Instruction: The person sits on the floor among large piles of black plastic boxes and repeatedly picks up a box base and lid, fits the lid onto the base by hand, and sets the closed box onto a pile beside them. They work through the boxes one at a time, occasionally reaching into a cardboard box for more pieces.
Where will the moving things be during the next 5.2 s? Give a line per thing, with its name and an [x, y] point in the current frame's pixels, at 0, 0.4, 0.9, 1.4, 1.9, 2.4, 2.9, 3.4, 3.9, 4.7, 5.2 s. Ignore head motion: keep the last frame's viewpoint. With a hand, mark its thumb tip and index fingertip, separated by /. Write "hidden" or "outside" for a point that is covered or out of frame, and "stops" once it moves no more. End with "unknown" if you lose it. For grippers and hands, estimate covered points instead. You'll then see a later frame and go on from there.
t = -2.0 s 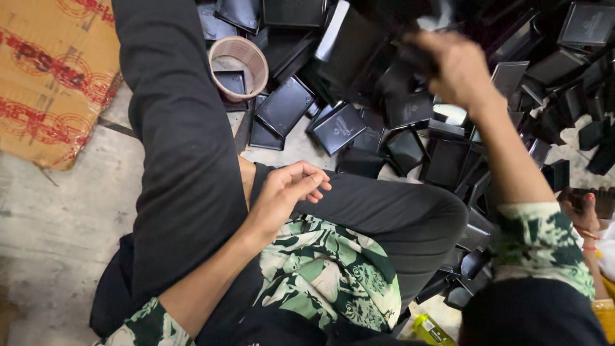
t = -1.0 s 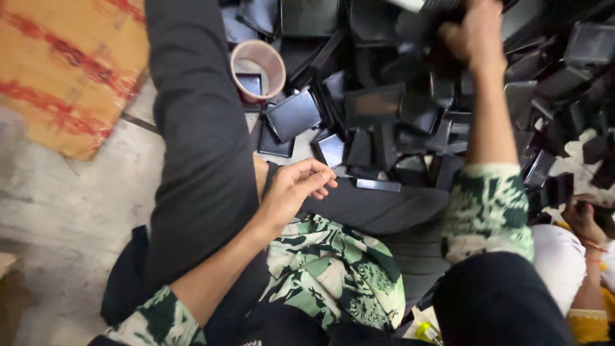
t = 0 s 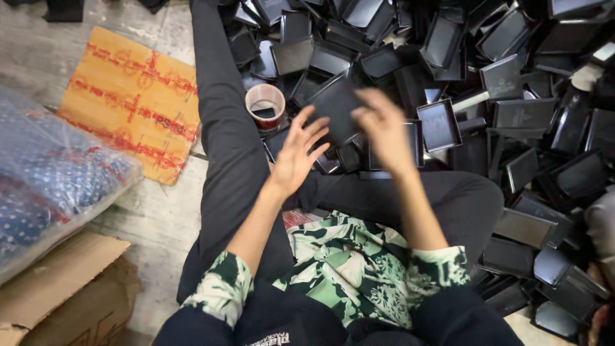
black plastic box base: [336, 108] [308, 149] [302, 148] [296, 150] [291, 145] [290, 130] [313, 133] [321, 217] [311, 242] stops
black plastic box lid: hidden [341, 129] [317, 133] [303, 145] [294, 139] [292, 127] [313, 128] [321, 217] [311, 241] stops
black plastic box base: hidden hidden hidden hidden hidden hidden hidden [354, 111] [337, 114] [293, 158] [284, 158]
left hand: [296, 127]/[313, 116] [292, 117]/[311, 109] [297, 117]/[317, 107] [285, 113]/[302, 113] [286, 115]/[302, 113] [276, 85]/[291, 84] [314, 96]/[310, 95] [339, 195]/[342, 184] [328, 162]/[332, 150] [282, 131]/[294, 123] [263, 125]/[284, 124]
right hand: [356, 112]/[357, 95] [343, 110]/[347, 100] [334, 131]/[329, 126] [305, 145]/[314, 125] [302, 141]/[305, 122] [318, 129]/[320, 110] [345, 108]/[349, 110] [390, 110]/[380, 105] [350, 119]/[356, 117] [309, 146]/[322, 142] [297, 143]/[294, 133]

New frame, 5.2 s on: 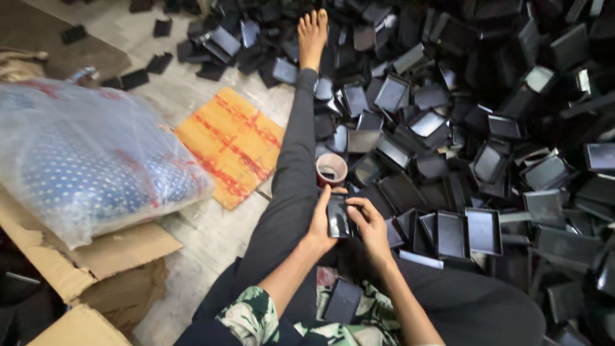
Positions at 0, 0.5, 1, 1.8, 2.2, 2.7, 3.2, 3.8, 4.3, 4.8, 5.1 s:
black plastic box base: [336, 217] [338, 212] [330, 211] [361, 216] [353, 215] [339, 306] [346, 300] stops
black plastic box lid: [354, 213] [360, 200] [336, 209] [362, 215] [353, 214] [339, 305] [346, 299] stops
black plastic box base: hidden hidden hidden hidden hidden hidden hidden [391, 153] [391, 178] [430, 201] [404, 187]
black plastic box lid: hidden hidden hidden hidden hidden hidden [391, 201] [453, 186] [431, 183] [428, 211] [415, 200]
left hand: [324, 186]/[342, 191] [322, 184]/[340, 189] [313, 189]/[331, 192] [347, 200]/[350, 197] [343, 199]/[339, 203] [361, 288]/[365, 284] [356, 227]/[359, 229] [392, 158]/[387, 168] [379, 176]/[371, 179] [425, 234]/[431, 179] [415, 202]/[406, 160]
right hand: [350, 209]/[350, 200] [353, 205]/[355, 192] [333, 220]/[338, 196] [379, 210]/[366, 207] [365, 214]/[373, 221] [423, 202]/[418, 200] [398, 212]/[403, 201] [490, 194]/[458, 173] [425, 198]/[442, 169] [440, 198]/[428, 181] [420, 202]/[412, 182]

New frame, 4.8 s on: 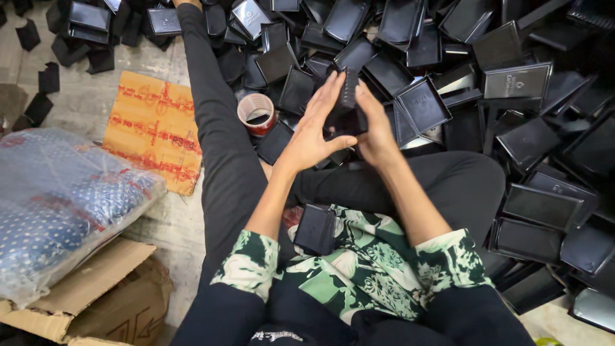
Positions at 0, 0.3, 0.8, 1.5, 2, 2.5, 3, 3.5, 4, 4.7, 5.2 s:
black plastic box base: [315, 229] [315, 229] [315, 229] [315, 229] [315, 229] [315, 229] [327, 227] [330, 212] [275, 161] hidden hidden
black plastic box lid: [315, 228] [315, 228] [315, 228] [315, 228] [315, 228] [315, 228] [326, 226] [330, 211] [275, 159] hidden hidden
black plastic box base: [344, 101] [313, 98] [311, 118] [318, 125] [300, 119] [320, 125] [336, 122] [375, 119] [318, 169] hidden hidden
black plastic box lid: [356, 111] [336, 105] [327, 121] [325, 124] [303, 119] [322, 124] [336, 122] [375, 119] [318, 169] hidden hidden
left hand: [353, 138]/[336, 76] [328, 110]/[306, 65] [309, 103]/[306, 82] [310, 109]/[315, 95] [275, 107]/[282, 98] [309, 132]/[311, 125] [337, 226]/[329, 206] [339, 222]/[333, 191] [305, 155]/[293, 137] outside [96, 174]/[88, 171]
right hand: [360, 91]/[344, 77] [338, 106]/[327, 86] [324, 113]/[328, 85] [323, 116]/[329, 88] [308, 139]/[306, 107] [330, 113]/[351, 116] [342, 100]/[350, 102] [377, 85]/[343, 99] [297, 139]/[297, 132] [338, 94]/[337, 95] [346, 105]/[343, 101]

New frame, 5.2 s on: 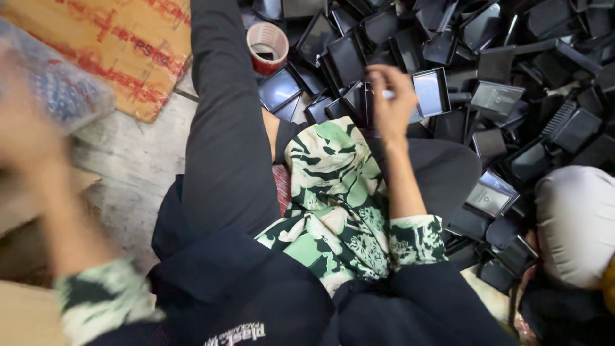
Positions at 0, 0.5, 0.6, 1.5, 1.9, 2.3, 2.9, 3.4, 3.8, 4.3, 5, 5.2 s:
black plastic box base: [387, 105] [387, 105] [388, 107] [339, 83] [316, 81] [323, 74] [337, 84] [337, 85] [333, 85] [352, 59] [304, 196] [304, 196]
black plastic box lid: hidden [402, 53] [417, 51] [375, 75] [340, 110] [347, 101] [340, 87] [340, 87] [334, 87] [351, 61] [304, 196] [304, 196]
black plastic box base: [430, 92] [430, 92] [430, 92] [430, 92] [430, 92] [430, 92] [430, 92] [430, 92] [430, 92] [430, 92] [426, 90] [364, 81]
left hand: [39, 50]/[20, 42] [381, 98]/[377, 86] [380, 105]/[380, 87] [327, 61]/[328, 61] [307, 63]/[311, 53] [298, 42]/[318, 37] [331, 56]/[343, 62] [329, 55]/[344, 61] [321, 66]/[337, 66] [322, 51]/[328, 47] [324, 140]/[322, 136] [327, 104]/[322, 73]
right hand: [376, 73]/[373, 68] [398, 69]/[411, 69] [414, 65]/[422, 68] [379, 73]/[373, 70] [351, 76]/[334, 58] [332, 91]/[340, 63] [336, 86]/[351, 57] [338, 85]/[352, 53] [332, 86]/[340, 56] [350, 84]/[360, 61] [405, 105]/[435, 69] [365, 89]/[379, 60]

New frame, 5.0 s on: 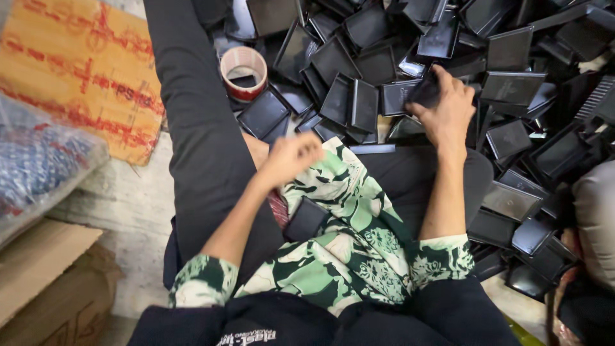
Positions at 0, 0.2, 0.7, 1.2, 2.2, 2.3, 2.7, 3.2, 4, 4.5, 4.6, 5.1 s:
black plastic box base: [426, 91] [348, 102] [295, 131] [282, 127] [298, 102] [294, 106] [311, 216] stops
black plastic box lid: [363, 106] [358, 104] [344, 99] [292, 124] [299, 103] [294, 107] [311, 215] stops
black plastic box base: hidden hidden hidden hidden hidden hidden [313, 125] [303, 129] [295, 131] [304, 128] [303, 129] [287, 120]
black plastic box lid: hidden hidden [395, 103] [395, 103] [395, 103] [395, 103] [395, 103] [395, 103] [383, 108] [319, 129] [308, 127] [289, 120]
left hand: [321, 156]/[320, 151] [316, 124]/[308, 89] [270, 99]/[298, 102] [266, 103]/[290, 101] [278, 97]/[278, 83] [279, 95]/[281, 87] [309, 163]/[314, 163] [311, 128]/[308, 110] [265, 100]/[298, 92] [279, 99]/[305, 96] [284, 103]/[307, 98] [263, 92]/[282, 80]
right hand: [406, 106]/[435, 63] [354, 104]/[366, 68] [338, 107]/[347, 80] [291, 132]/[293, 108] [320, 109]/[329, 90] [321, 110]/[330, 94] [331, 117]/[336, 94] [305, 124]/[302, 107] [381, 122]/[373, 83] [328, 123]/[322, 99] [315, 127]/[313, 100] [297, 145]/[303, 106]

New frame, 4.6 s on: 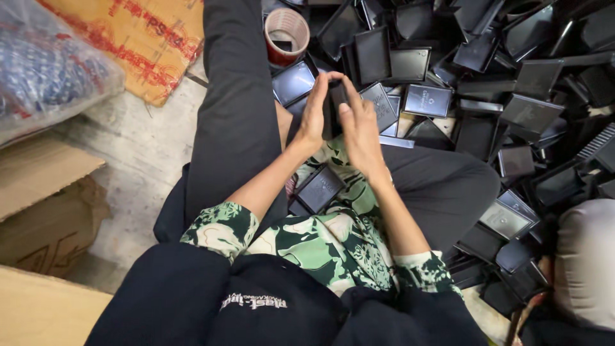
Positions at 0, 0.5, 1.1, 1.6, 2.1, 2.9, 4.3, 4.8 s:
black plastic box base: [332, 106] [320, 93] [356, 114] [312, 172] stops
black plastic box lid: [340, 104] [324, 92] [356, 113] [312, 171] stops
black plastic box base: hidden hidden hidden [384, 86] [338, 101] [297, 86] [328, 79] [321, 131]
black plastic box lid: hidden hidden hidden [353, 110] [346, 109] [336, 108] [333, 79] [323, 132]
left hand: [318, 77]/[339, 79] [300, 61]/[320, 55] [349, 97]/[343, 98] [342, 97]/[341, 86] [319, 75]/[342, 78] [270, 47]/[297, 53] [302, 61]/[317, 63] [289, 57]/[310, 68]
right hand: [345, 106]/[348, 80] [322, 120]/[339, 83] [393, 97]/[378, 89] [384, 91]/[390, 73] [365, 93]/[360, 84] [337, 130]/[341, 94] [336, 109]/[351, 84] [338, 125]/[339, 117]

